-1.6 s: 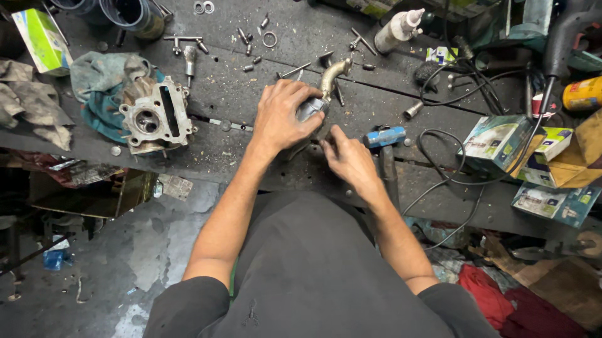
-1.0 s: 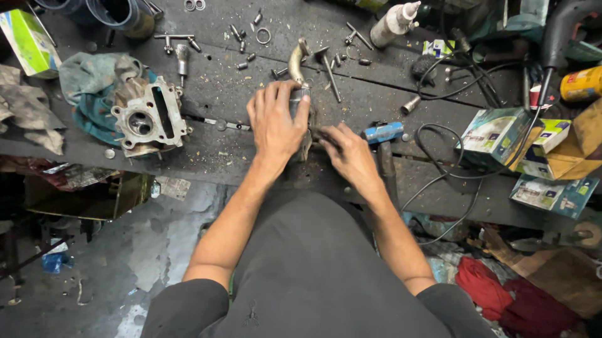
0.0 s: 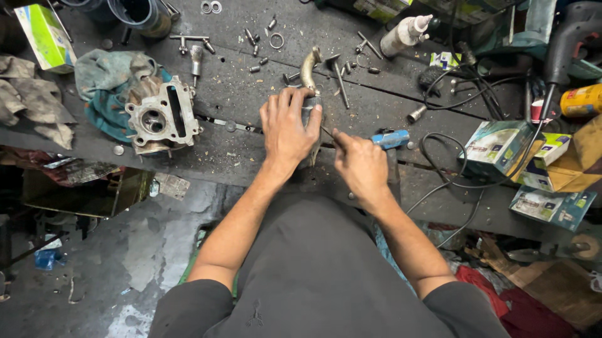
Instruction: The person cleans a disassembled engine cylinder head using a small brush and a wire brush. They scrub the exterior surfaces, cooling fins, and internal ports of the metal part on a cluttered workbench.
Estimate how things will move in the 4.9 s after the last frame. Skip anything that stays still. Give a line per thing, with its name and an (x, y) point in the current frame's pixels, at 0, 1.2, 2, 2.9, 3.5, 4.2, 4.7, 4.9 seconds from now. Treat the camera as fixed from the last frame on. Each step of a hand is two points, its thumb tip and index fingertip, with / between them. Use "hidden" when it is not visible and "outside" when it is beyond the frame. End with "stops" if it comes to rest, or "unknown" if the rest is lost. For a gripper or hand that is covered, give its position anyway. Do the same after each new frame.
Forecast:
thin scraping tool with tan handle: (331, 136) (331, 141) (345, 145) (335, 149) (340, 138) (339, 133) (333, 136) (335, 137)
left hand: (317, 107)/(309, 92) (320, 109)/(315, 95) (332, 116)/(329, 101) stops
right hand: (338, 146)/(333, 132) (342, 152)/(335, 136) (340, 147)/(348, 142) (336, 152)/(343, 154) (339, 145)/(346, 138) (340, 146)/(338, 131) (345, 148)/(336, 131) (346, 147)/(342, 139)

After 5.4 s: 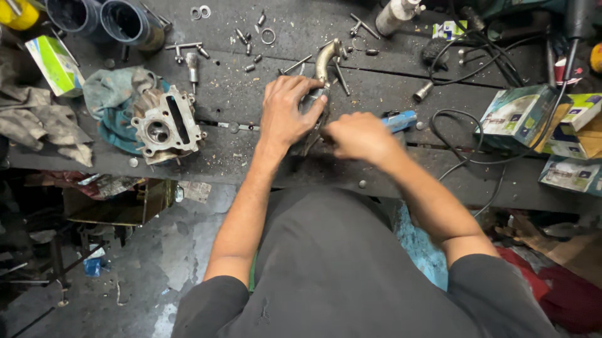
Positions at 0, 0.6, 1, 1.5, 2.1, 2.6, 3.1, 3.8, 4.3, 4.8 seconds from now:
finned cylinder head with curved intake pipe: (310, 118) (309, 115) (313, 115) (316, 117) (342, 114) (335, 96) (334, 101) stops
thin scraping tool with tan handle: (327, 136) (345, 128) (348, 137) (386, 160) (500, 171) (401, 120) (407, 82) (403, 94) (401, 92) (404, 85)
left hand: (323, 99)/(319, 84) (324, 98)/(319, 83) (326, 96)/(322, 82) (336, 62)/(323, 50) (290, 70)/(308, 64) (273, 121)/(273, 108) (272, 114)/(273, 104) (274, 108)/(274, 98) stops
right hand: (340, 149)/(337, 139) (340, 129)/(347, 124) (341, 132)/(346, 130) (385, 135)/(392, 107) (485, 145)/(474, 136) (368, 105)/(374, 102) (362, 93)/(367, 92) (358, 100)/(363, 101) (363, 96)/(370, 94) (367, 91)/(371, 87)

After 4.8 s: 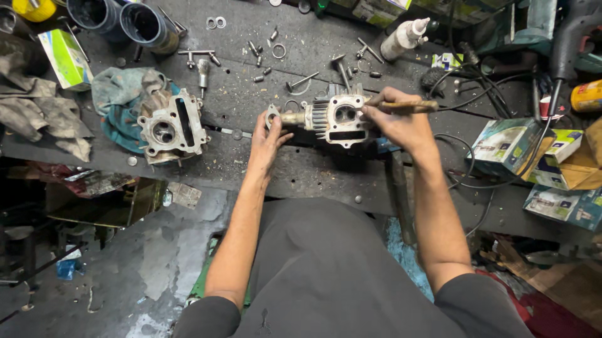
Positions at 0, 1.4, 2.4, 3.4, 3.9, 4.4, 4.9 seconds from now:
thin scraping tool with tan handle: (403, 107) (398, 97) (384, 119) (384, 121) (426, 125) (402, 141) (393, 143)
left hand: (276, 118)/(277, 109) (277, 116)/(277, 106) (276, 113)/(276, 103) (278, 112)/(278, 102) (292, 118)/(285, 121) (311, 97)/(314, 100) (310, 99)/(312, 102)
right hand: (368, 110)/(372, 107) (360, 110)/(367, 111) (350, 120)/(358, 119) (353, 123)/(359, 122) (389, 122)/(392, 127) (371, 125)/(379, 130) (361, 128)/(373, 135)

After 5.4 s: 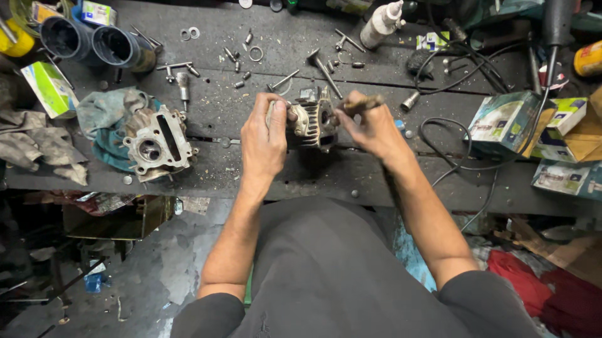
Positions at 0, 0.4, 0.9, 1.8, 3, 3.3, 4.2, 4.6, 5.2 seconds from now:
finned cylinder head with curved intake pipe: (310, 123) (310, 122) (309, 121) (311, 119) (283, 135) (281, 145) (302, 141) (304, 148) (290, 141)
thin scraping tool with tan handle: (359, 106) (361, 114) (368, 124) (373, 146) (403, 126) (384, 87) (356, 63) stops
green-handled cleaning tool: (293, 6) (293, 6) (293, 6) (293, 6) (293, 6) (293, 6) (293, 6) outside (397, 113)
left hand: (278, 102)/(282, 106) (279, 101)/(282, 103) (276, 99)/(280, 103) (278, 99)/(281, 102) (229, 153)/(231, 148) (253, 161)/(249, 156) (280, 163)/(266, 149) (283, 171)/(271, 157) (279, 151)/(258, 158)
right hand: (337, 113)/(345, 112) (338, 113)/(351, 113) (341, 116)/(347, 120) (347, 128)/(350, 127) (387, 115)/(375, 112) (393, 90)/(379, 75) (348, 98)/(349, 87) (311, 11)/outside (445, 80)/(431, 47)

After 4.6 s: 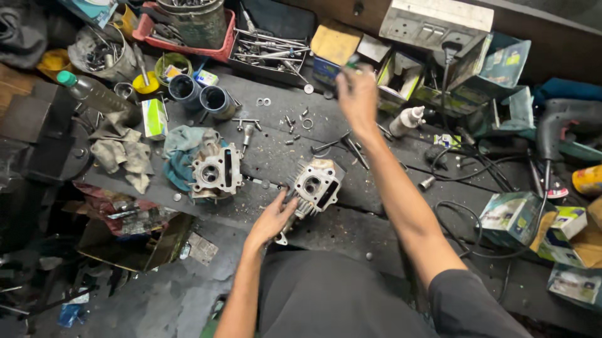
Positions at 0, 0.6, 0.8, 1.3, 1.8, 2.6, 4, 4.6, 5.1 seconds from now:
finned cylinder head with curved intake pipe: (315, 187) (307, 176) (311, 168) (313, 164) (313, 164) (311, 162) (311, 162) (315, 160) (316, 158)
green-handled cleaning tool: (351, 69) (411, 122) (346, 195) (314, 220) (308, 206) (319, 201) (320, 176) (337, 173) (337, 167)
left hand: (293, 205)/(284, 192) (298, 182)/(276, 187) (308, 171)/(285, 182) (307, 172)/(287, 179) (306, 170)/(288, 178) (310, 168)/(289, 178) (314, 166)/(296, 174) stops
right hand: (339, 79)/(343, 69) (441, 129)/(432, 106) (360, 203)/(348, 205) (297, 242)/(306, 225) (293, 243)/(303, 229) (311, 220)/(317, 217) (329, 202)/(336, 206) (336, 199)/(342, 205) (343, 199)/(349, 199)

